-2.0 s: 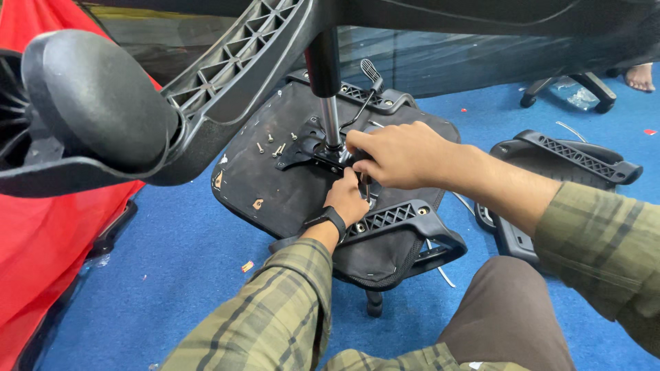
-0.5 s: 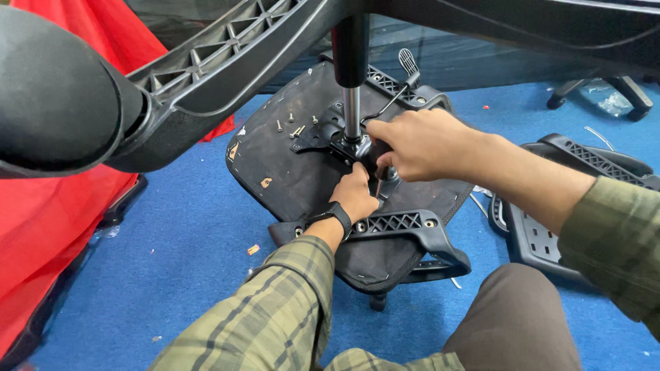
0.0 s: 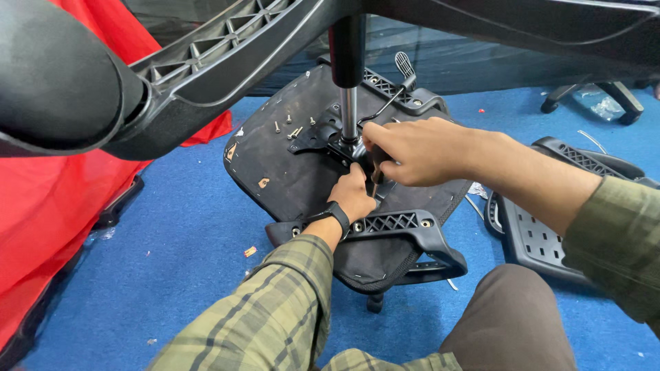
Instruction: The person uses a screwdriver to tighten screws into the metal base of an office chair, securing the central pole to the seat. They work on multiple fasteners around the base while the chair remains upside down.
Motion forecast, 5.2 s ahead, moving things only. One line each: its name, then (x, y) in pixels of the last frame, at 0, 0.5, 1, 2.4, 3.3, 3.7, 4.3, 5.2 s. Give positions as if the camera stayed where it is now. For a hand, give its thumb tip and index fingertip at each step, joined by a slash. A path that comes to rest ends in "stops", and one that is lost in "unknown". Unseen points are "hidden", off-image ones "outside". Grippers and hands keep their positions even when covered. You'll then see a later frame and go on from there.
left hand: (370, 198)/(361, 177) (369, 197)/(360, 177) (370, 197)/(361, 178) (368, 200)/(366, 197) stops
right hand: (385, 168)/(376, 146) (376, 166)/(383, 145) (372, 165)/(382, 144) (360, 168)/(382, 144) (370, 169)/(367, 147) (372, 167)/(367, 149) (364, 164)/(382, 141) (382, 156)/(379, 138)

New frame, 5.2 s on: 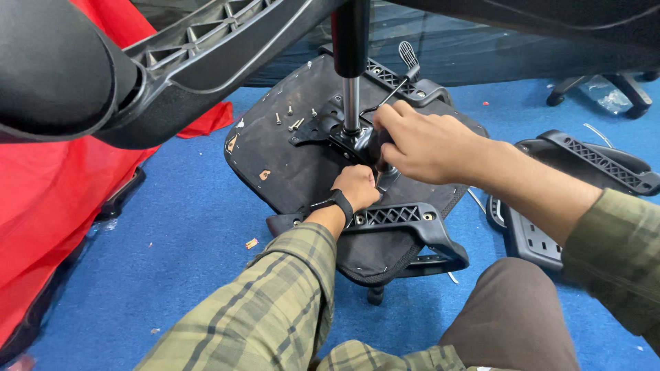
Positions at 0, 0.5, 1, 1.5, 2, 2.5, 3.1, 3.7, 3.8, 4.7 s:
black-handled screwdriver: (382, 157) (379, 158) (373, 156) (378, 154) (386, 156) (398, 155) stops
right hand: (388, 147)/(385, 128) (369, 149)/(382, 132) (369, 166)/(366, 139) (378, 157)/(375, 136) (381, 162)/(383, 134) (403, 152)/(398, 128) (395, 149)/(402, 132) (386, 150)/(394, 129) (396, 151)/(392, 132) (389, 139)/(417, 126)

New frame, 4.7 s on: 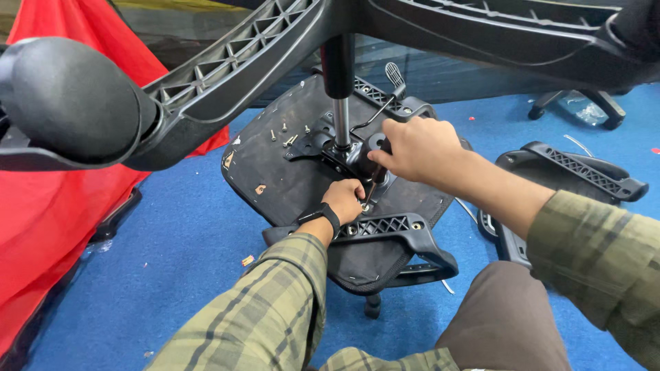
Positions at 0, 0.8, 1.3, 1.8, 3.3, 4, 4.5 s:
black-handled screwdriver: (376, 169) (380, 179) (354, 186) (350, 191) (365, 174) (372, 181) (378, 158)
upside-down black office chair: (343, 173) (347, 177) (342, 178) (346, 177) (363, 167) (342, 179) (342, 179)
silver screw: (366, 207) (424, 187) stops
silver screw: hidden (330, 202) (330, 202) hidden (359, 192) (357, 184) (356, 176)
left hand: (356, 205)/(360, 198) (270, 203)/(255, 202) (267, 211)/(256, 215) (287, 222)/(287, 223) (308, 212)/(300, 200) (257, 196)/(263, 199) (227, 222)/(217, 223)
right hand: (372, 155)/(397, 142) (397, 185)/(396, 196) (371, 204)/(362, 205) (357, 207)/(366, 193) (368, 193)/(369, 191) (372, 195)/(380, 200) (367, 173)/(367, 178)

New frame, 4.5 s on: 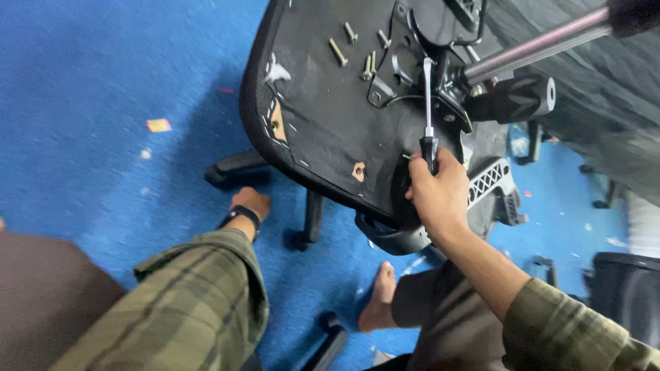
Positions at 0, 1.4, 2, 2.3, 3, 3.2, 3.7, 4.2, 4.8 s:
black-handled screwdriver: (429, 142) (428, 55) (383, 107) (400, 132) (380, 154) (378, 160) (388, 166) (401, 179) (402, 177)
upside-down black office chair: (402, 98) (402, 98) (402, 98) (402, 98) (402, 98) (402, 98) (402, 98) (399, 154) (401, 151)
silver screw: (406, 157) (376, 86) (369, 124) (385, 154) (369, 176) (370, 180) (377, 187) hidden hidden
left hand: (263, 196)/(253, 197) (204, 179)/(200, 164) (310, 251)/(307, 247) (382, 193)/(384, 194) (366, 178)/(366, 171) (366, 182)/(364, 174) (372, 189)/(372, 177) (320, 192)/(301, 165) (348, 214)/(312, 194)
right hand: (416, 156)/(415, 162) (396, 91)/(383, 91) (377, 125)/(382, 131) (392, 149)/(396, 154) (378, 180)/(377, 176) (376, 186)/(376, 182) (383, 184)/(383, 187) (398, 200)/(402, 198) (400, 199)/(403, 195)

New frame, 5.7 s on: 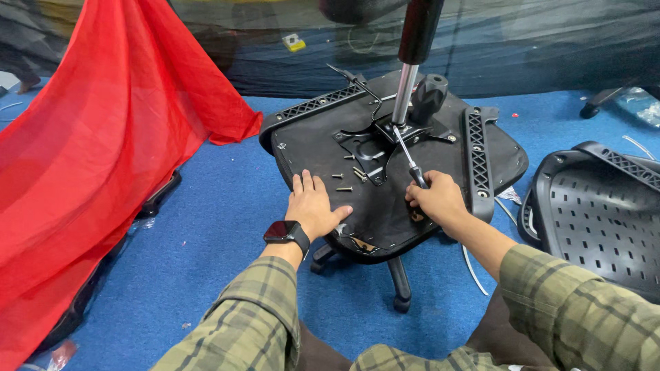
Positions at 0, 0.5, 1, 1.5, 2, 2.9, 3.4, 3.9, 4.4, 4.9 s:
black-handled screwdriver: (415, 171) (426, 164) (445, 159) (442, 162) (453, 159) (446, 165) (435, 167) (432, 171) stops
upside-down black office chair: (396, 153) (388, 152) (391, 151) (388, 154) (387, 156) (379, 182) stops
left hand: (350, 211)/(313, 174) (376, 219)/(332, 198) (395, 206)/(380, 213) (309, 178)/(276, 157) (293, 201)/(269, 181) (319, 213)/(307, 197) (340, 187)/(329, 188) (331, 190)/(331, 186) (326, 191)/(328, 190) (326, 192)/(329, 194)
right hand: (410, 188)/(412, 191) (419, 181)/(422, 182) (435, 178)/(437, 177) (432, 180)/(435, 176) (442, 178)/(446, 175) (437, 183)/(440, 180) (425, 184)/(432, 182) (421, 189)/(429, 188) stops

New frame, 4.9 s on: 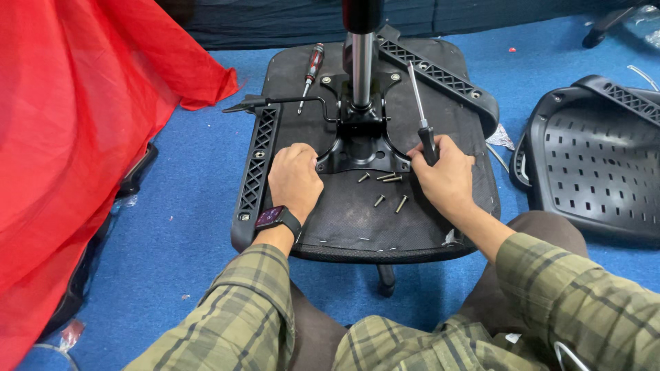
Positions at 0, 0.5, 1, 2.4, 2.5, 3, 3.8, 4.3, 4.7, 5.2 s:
black-handled screwdriver: (426, 133) (424, 136) (427, 135) (328, 138) (326, 140) (323, 150) (323, 152) (328, 152) (327, 141) (326, 125)
left hand: (312, 160)/(315, 161) (309, 166)/(314, 160) (310, 163)/(316, 158) (316, 169)/(317, 165) (317, 165)/(319, 164) (320, 168)/(320, 158) (319, 172)/(315, 162) (325, 170)/(319, 165) (327, 173)/(327, 168) (330, 172)/(316, 169)
right hand: (417, 152)/(421, 152) (416, 154)/(421, 153) (416, 153)/(422, 153) (338, 159)/(333, 162) (329, 160)/(329, 164) (327, 167)/(327, 171) (331, 166)/(341, 170) (328, 162)/(347, 169) (336, 147)/(341, 121) (330, 122)/(340, 88)

